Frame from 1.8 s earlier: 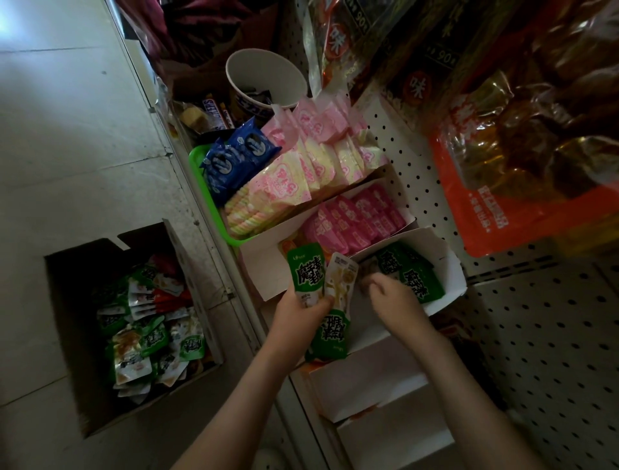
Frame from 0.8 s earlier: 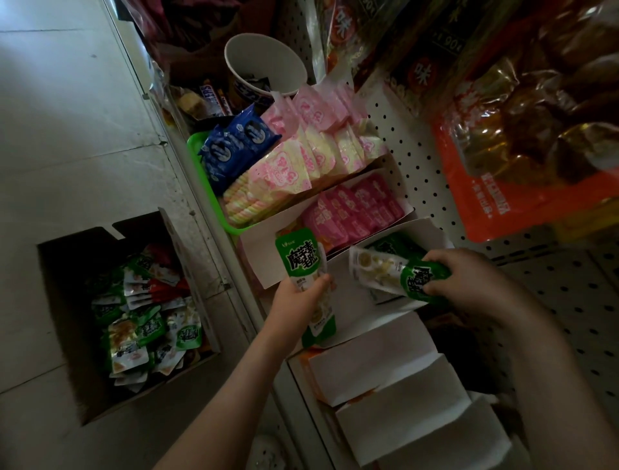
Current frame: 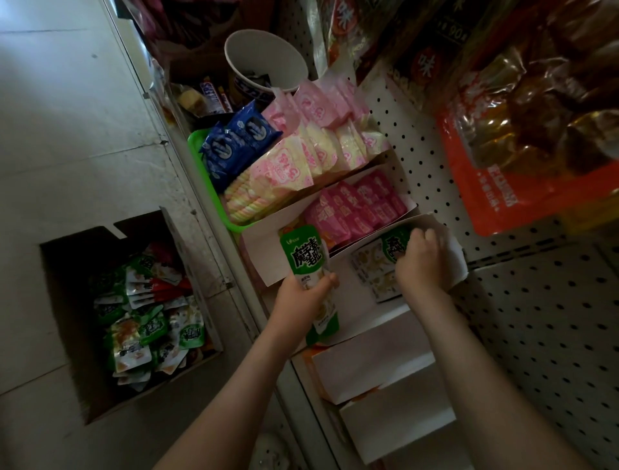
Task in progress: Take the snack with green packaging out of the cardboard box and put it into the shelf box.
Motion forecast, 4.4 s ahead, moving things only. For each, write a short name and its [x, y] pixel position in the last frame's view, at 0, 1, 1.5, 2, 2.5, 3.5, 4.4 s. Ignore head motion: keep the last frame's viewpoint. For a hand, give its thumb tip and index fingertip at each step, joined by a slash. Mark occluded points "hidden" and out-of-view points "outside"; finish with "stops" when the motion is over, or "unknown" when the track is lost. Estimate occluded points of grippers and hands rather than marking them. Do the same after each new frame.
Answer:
green and white snack packet: [309, 268] [353, 274] [397, 257] [393, 281] [396, 281] hidden hidden
green and white snack packet: [322, 312] [314, 291] [318, 294] [318, 294] [318, 296] [384, 262] [374, 259]
left hand: [334, 272]/[332, 268] [328, 270]/[328, 262] [336, 278]/[327, 263] [317, 266]/[321, 259] [306, 271]/[323, 274] [345, 302]/[349, 287] [272, 278]/[279, 274]
right hand: [408, 252]/[413, 237] [338, 282]/[357, 242] [393, 248]/[411, 232] [418, 278]/[422, 260] [341, 328]/[325, 262] [402, 264]/[400, 264] [362, 257]/[384, 229]

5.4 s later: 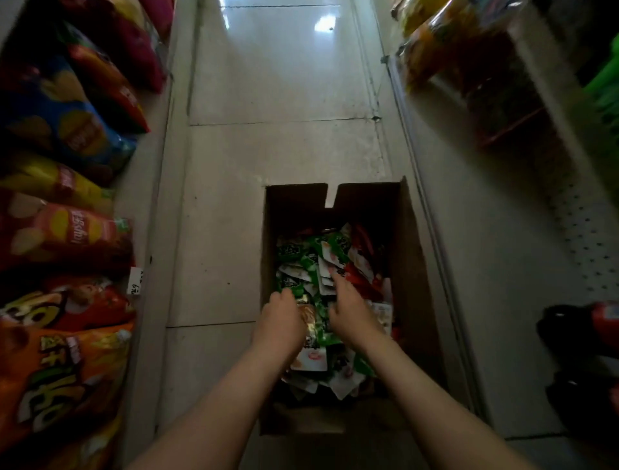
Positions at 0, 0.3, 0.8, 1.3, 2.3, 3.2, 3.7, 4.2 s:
green and white snack packet: [377, 325] [377, 325] [377, 325] [368, 326] [331, 333] outside hidden hidden
green and white snack packet: hidden hidden hidden [328, 331] [306, 331] hidden hidden hidden
left hand: [295, 312]/[291, 300] [301, 337]/[279, 322] [308, 329]/[302, 301] [332, 329]/[327, 324] [311, 325]/[305, 326] [431, 403]/[498, 430] unknown
right hand: [326, 300]/[332, 266] [311, 376]/[311, 307] [358, 326]/[344, 310] [369, 325]/[370, 318] [314, 326]/[335, 331] outside/[486, 460] unknown

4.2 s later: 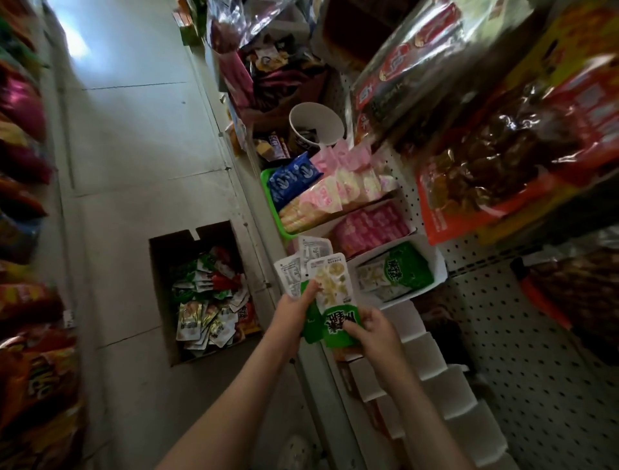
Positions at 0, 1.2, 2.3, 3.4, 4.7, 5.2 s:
green and white snack packet: [334, 298] [393, 280] [386, 286] [388, 282] [378, 291] hidden
green and white snack packet: [313, 269] [344, 278] stops
green and white snack packet: [293, 284] [329, 281] stops
left hand: [318, 281]/[321, 280] [343, 280]/[334, 267] [343, 283]/[334, 269] stops
right hand: [343, 323]/[348, 316] [407, 270]/[399, 262] [407, 278]/[408, 262] [400, 274]/[401, 253] [384, 280]/[414, 254] [365, 291]/[365, 269]

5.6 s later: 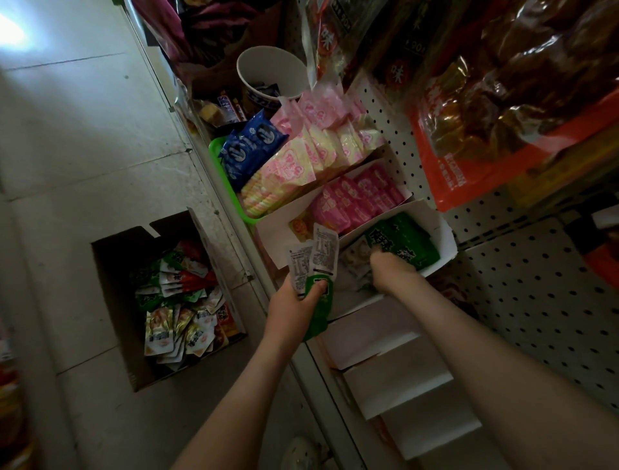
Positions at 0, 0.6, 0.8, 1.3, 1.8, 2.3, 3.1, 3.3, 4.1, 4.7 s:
green and white snack packet: [321, 272] [321, 273] [323, 272] [324, 272] [326, 271] [324, 270] [351, 241] [383, 249] [365, 250] [357, 254]
left hand: [322, 278]/[312, 260] [322, 277]/[311, 260] [323, 277]/[310, 259] [324, 277]/[310, 257] [325, 276]/[311, 257] [324, 277]/[308, 259] [307, 267]/[315, 265] stops
right hand: [385, 274]/[377, 259] [357, 268]/[360, 264] [396, 259]/[386, 242] [391, 262]/[408, 222] [372, 263]/[358, 236] [357, 279]/[343, 249] [377, 254]/[370, 242] [410, 247]/[405, 255] [380, 255]/[388, 244] [339, 300]/[318, 244]

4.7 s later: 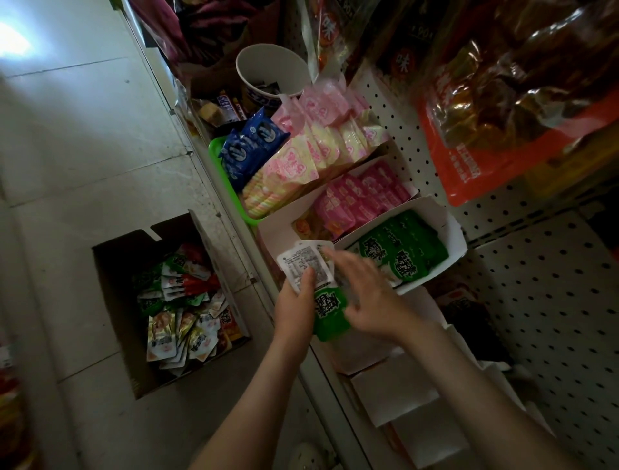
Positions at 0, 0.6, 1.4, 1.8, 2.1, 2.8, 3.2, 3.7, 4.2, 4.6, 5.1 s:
green and white snack packet: [313, 283] [390, 247] [394, 268] [394, 268] hidden hidden hidden hidden hidden hidden hidden
green and white snack packet: [327, 289] [316, 283] [328, 278] [338, 263] [378, 267] [357, 276] [357, 277] [381, 275] [379, 278] [377, 274] [381, 270]
left hand: [311, 266]/[318, 264] [308, 263]/[319, 269] [325, 273]/[324, 266] [341, 269]/[336, 253] [333, 270]/[325, 266] [345, 290]/[342, 265] [348, 286]/[337, 256] [363, 275]/[345, 252] [364, 281]/[356, 261] [380, 283]/[362, 255] [381, 271]/[374, 269]
right hand: [345, 301]/[322, 244] [399, 251]/[392, 248] [334, 329]/[321, 262] [359, 287]/[350, 267] [405, 269]/[393, 253] [379, 273]/[376, 261] [370, 279]/[368, 271] [402, 263]/[413, 228] [404, 269]/[422, 232] [393, 278]/[407, 240] [396, 268]/[410, 238]

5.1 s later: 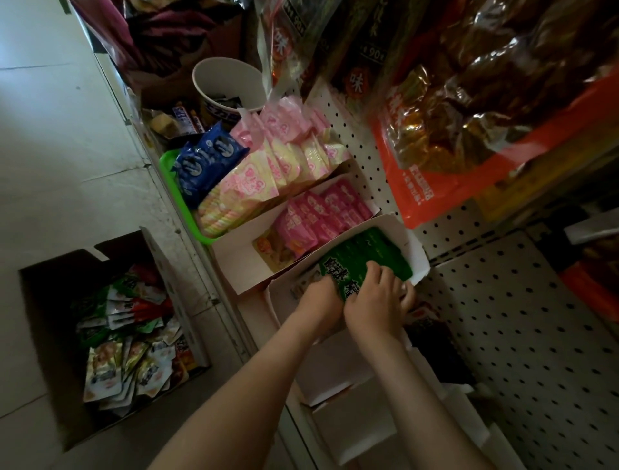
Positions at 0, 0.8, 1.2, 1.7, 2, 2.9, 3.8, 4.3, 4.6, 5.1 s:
green and white snack packet: [343, 291] [327, 307] stops
green and white snack packet: hidden hidden hidden [102, 326] [96, 329] [51, 319] [71, 302] outside outside [166, 276]
green and white snack packet: hidden hidden hidden [128, 322] [119, 320] [86, 321] [97, 318] [7, 314] outside [189, 321]
green and white snack packet: hidden hidden hidden [115, 296] [115, 296] [137, 292] [121, 276] [35, 281] [2, 284] [219, 366]
left hand: [344, 291]/[338, 289] [108, 307]/[113, 302] [68, 336]/[67, 324] [91, 337]/[93, 323] [91, 341]/[93, 323] [78, 319]/[80, 315] [91, 306]/[84, 304] [16, 285]/[20, 292] outside [205, 304]/[197, 287]
right hand: [359, 288]/[372, 257] [133, 317]/[143, 292] [120, 351]/[117, 336] [147, 332]/[138, 311] [135, 309]/[132, 308] [140, 296]/[150, 290] [121, 273]/[125, 267] [86, 278]/[54, 279] [80, 306]/[21, 269] [184, 407]/[195, 316]

